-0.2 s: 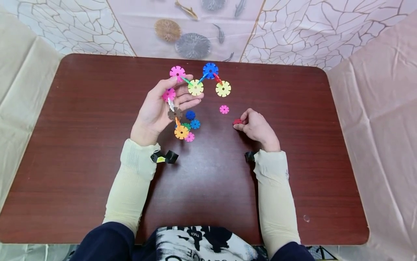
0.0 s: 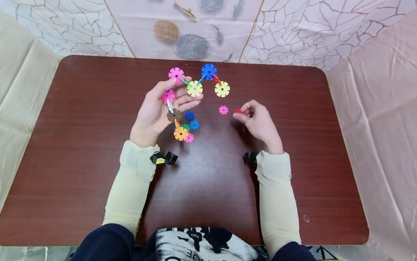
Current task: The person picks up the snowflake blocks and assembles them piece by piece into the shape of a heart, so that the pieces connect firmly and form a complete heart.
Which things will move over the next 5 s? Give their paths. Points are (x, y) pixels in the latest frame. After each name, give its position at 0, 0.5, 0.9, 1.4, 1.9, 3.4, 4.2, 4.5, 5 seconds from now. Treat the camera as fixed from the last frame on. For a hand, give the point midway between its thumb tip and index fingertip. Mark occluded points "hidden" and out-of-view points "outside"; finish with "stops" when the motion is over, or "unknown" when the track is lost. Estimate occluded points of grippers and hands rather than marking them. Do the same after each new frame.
multicolored snowflake block assembly: (195, 88) (195, 86) (201, 91) (200, 91) (196, 100) (188, 111) (191, 112) (190, 112) (193, 115)
red snowflake block: (239, 112) (227, 98) (227, 96) (232, 96) (227, 98) (218, 101) (216, 104) (219, 101) (222, 102)
left hand: (189, 80) (188, 79) (194, 84) (192, 85) (187, 93) (193, 90) (196, 93) (194, 89) (193, 97)
right hand: (242, 115) (231, 96) (231, 90) (234, 90) (229, 95) (221, 102) (218, 104) (221, 101) (223, 102)

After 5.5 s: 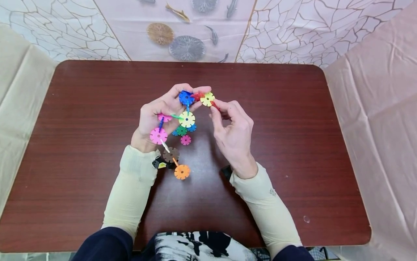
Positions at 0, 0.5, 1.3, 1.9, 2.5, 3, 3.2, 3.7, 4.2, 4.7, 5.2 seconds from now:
multicolored snowflake block assembly: (187, 119) (174, 120) (176, 122) (172, 119) (173, 117) (167, 112) (167, 111) (168, 112) (169, 115) (170, 117) (173, 117)
red snowflake block: (215, 106) (205, 114) (202, 133) (199, 128) (201, 125) (196, 114) (196, 109) (197, 110) (198, 112) (200, 111) (202, 112)
pink snowflake block: hidden hidden (217, 110) (217, 110) (219, 114) (205, 125) (200, 129) (201, 123) (200, 123) (202, 121) (203, 121)
left hand: (187, 100) (184, 95) (188, 101) (182, 97) (181, 95) (172, 90) (169, 89) (170, 89) (171, 97) (168, 100) (172, 101)
right hand: (214, 107) (212, 109) (211, 123) (221, 111) (224, 114) (211, 124) (207, 128) (205, 122) stops

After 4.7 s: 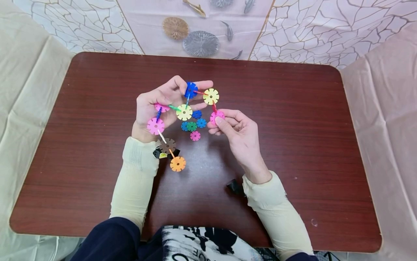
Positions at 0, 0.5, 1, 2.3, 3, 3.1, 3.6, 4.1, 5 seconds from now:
multicolored snowflake block assembly: (184, 112) (188, 113) (179, 116) (175, 114) (173, 111) (173, 112) (172, 111) (169, 108) (169, 106)
red snowflake block: (215, 107) (217, 108) (212, 114) (205, 117) (202, 113) (202, 114) (202, 112) (199, 110) (199, 106)
pink snowflake block: (218, 117) (219, 118) (215, 122) (204, 128) (203, 124) (203, 124) (203, 123) (201, 120) (201, 116)
light blue snowflake block: (201, 123) (201, 123) (201, 123) (201, 123) (201, 128) (201, 128) (201, 131) (213, 125) (209, 130)
left hand: (184, 96) (187, 96) (180, 99) (179, 97) (173, 92) (175, 93) (172, 92) (168, 89) (167, 88)
right hand: (219, 117) (220, 117) (218, 121) (185, 161) (205, 125) (205, 124) (206, 128) (216, 127) (213, 135)

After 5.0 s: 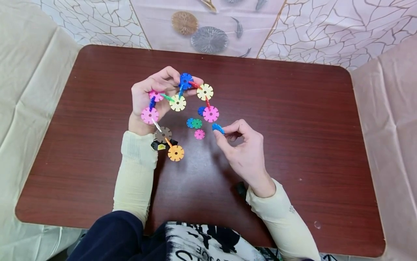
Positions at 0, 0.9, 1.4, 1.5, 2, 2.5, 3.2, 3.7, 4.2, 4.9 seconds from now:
multicolored snowflake block assembly: (178, 102) (180, 104) (180, 103) (180, 103) (180, 103) (182, 104) (184, 106) (182, 107) (185, 109) (188, 110)
red snowflake block: (208, 103) (211, 104) (211, 103) (211, 102) (211, 102) (213, 102) (216, 101) (215, 101) (219, 98) (223, 98)
pink snowflake block: (210, 114) (214, 115) (214, 114) (214, 113) (214, 113) (217, 112) (220, 110) (219, 111) (224, 108) (228, 106)
light blue snowflake block: (218, 128) (219, 128) (220, 127) (219, 126) (221, 126) (223, 123) (226, 121) (227, 120) (233, 117) (237, 115)
left hand: (177, 84) (179, 85) (179, 84) (178, 84) (178, 84) (181, 86) (181, 90) (180, 92) (180, 94) (181, 96)
right hand: (221, 133) (223, 133) (223, 131) (223, 131) (224, 130) (226, 128) (227, 124) (228, 123) (233, 117) (237, 116)

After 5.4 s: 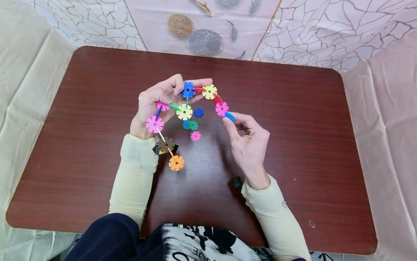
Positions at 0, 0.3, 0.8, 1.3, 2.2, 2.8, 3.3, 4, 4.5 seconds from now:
multicolored snowflake block assembly: (184, 112) (184, 112) (185, 112) (197, 117) (199, 123) (197, 126) (199, 128) (200, 128) (195, 123)
red snowflake block: (218, 100) (218, 98) (219, 96) (221, 94) (219, 93) (218, 96) (218, 96) (218, 97) (211, 87)
pink snowflake block: (222, 109) (224, 106) (226, 104) (229, 101) (229, 96) (228, 97) (228, 97) (228, 98) (221, 87)
light blue snowflake block: (230, 117) (233, 115) (237, 112) (241, 108) (242, 100) (240, 100) (240, 100) (239, 99) (234, 86)
left hand: (177, 98) (178, 97) (193, 87) (207, 94) (216, 88) (218, 94) (218, 98) (219, 96) (211, 86)
right hand: (229, 118) (233, 114) (235, 111) (240, 107) (243, 100) (242, 99) (241, 99) (241, 98) (241, 90)

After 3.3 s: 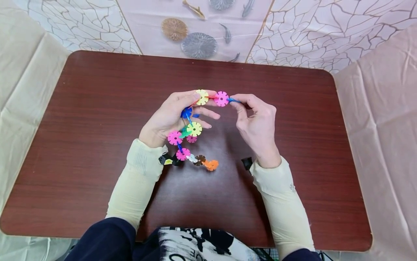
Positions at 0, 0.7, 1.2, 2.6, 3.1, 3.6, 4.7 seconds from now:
multicolored snowflake block assembly: (194, 129) (195, 130) (190, 124) (182, 108) (176, 106) (179, 108) (185, 125)
red snowflake block: (212, 98) (212, 98) (205, 89) (176, 73) (161, 71) (162, 73) (186, 88)
pink snowflake block: (222, 99) (222, 99) (214, 89) (184, 67) (168, 62) (168, 64) (196, 85)
light blue snowflake block: (234, 101) (233, 100) (227, 88) (194, 59) (176, 51) (174, 52) (208, 82)
pink snowflake block: (192, 139) (192, 139) (192, 139) (192, 139) (192, 139) hidden (225, 82)
left hand: (212, 99) (213, 98) (205, 88) (178, 73) (165, 69) (166, 70) (189, 83)
right hand: (235, 100) (234, 99) (235, 91) (228, 111) (220, 111) (193, 140) (228, 82)

